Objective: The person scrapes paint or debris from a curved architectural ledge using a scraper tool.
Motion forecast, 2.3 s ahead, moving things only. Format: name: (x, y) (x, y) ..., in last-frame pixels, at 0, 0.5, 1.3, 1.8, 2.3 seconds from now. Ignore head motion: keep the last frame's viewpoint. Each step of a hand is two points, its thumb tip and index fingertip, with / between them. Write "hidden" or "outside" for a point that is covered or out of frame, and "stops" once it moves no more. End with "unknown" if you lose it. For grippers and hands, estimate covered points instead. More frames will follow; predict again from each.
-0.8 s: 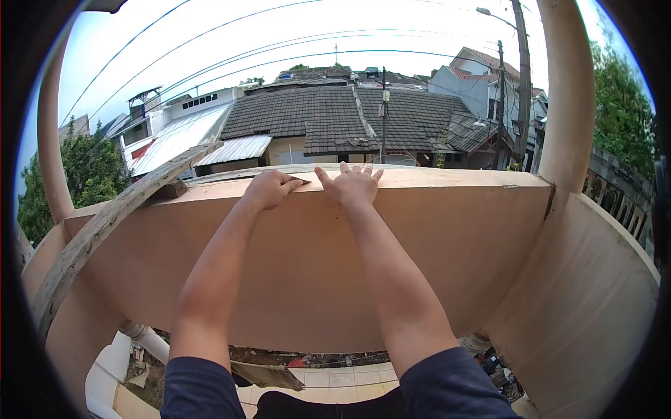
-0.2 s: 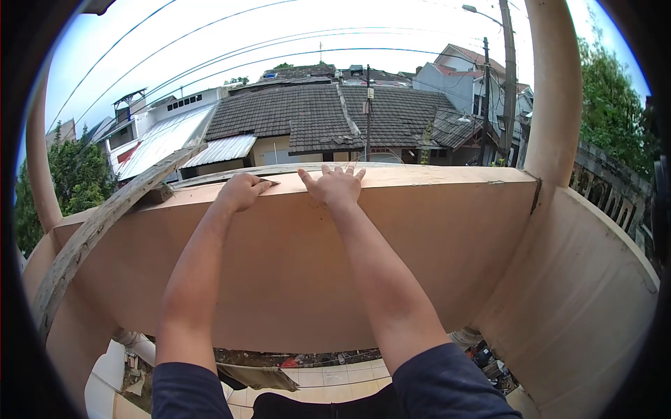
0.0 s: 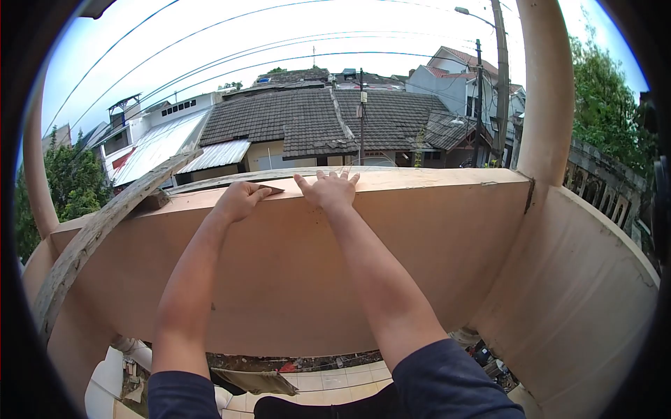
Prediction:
small flat brown scraper: (272, 190) (256, 188) (280, 194) (254, 189) hidden
left hand: (265, 191)/(264, 194) (254, 192)/(252, 195) (271, 198)/(270, 197) (251, 193)/(251, 195) (290, 200)/(293, 192)

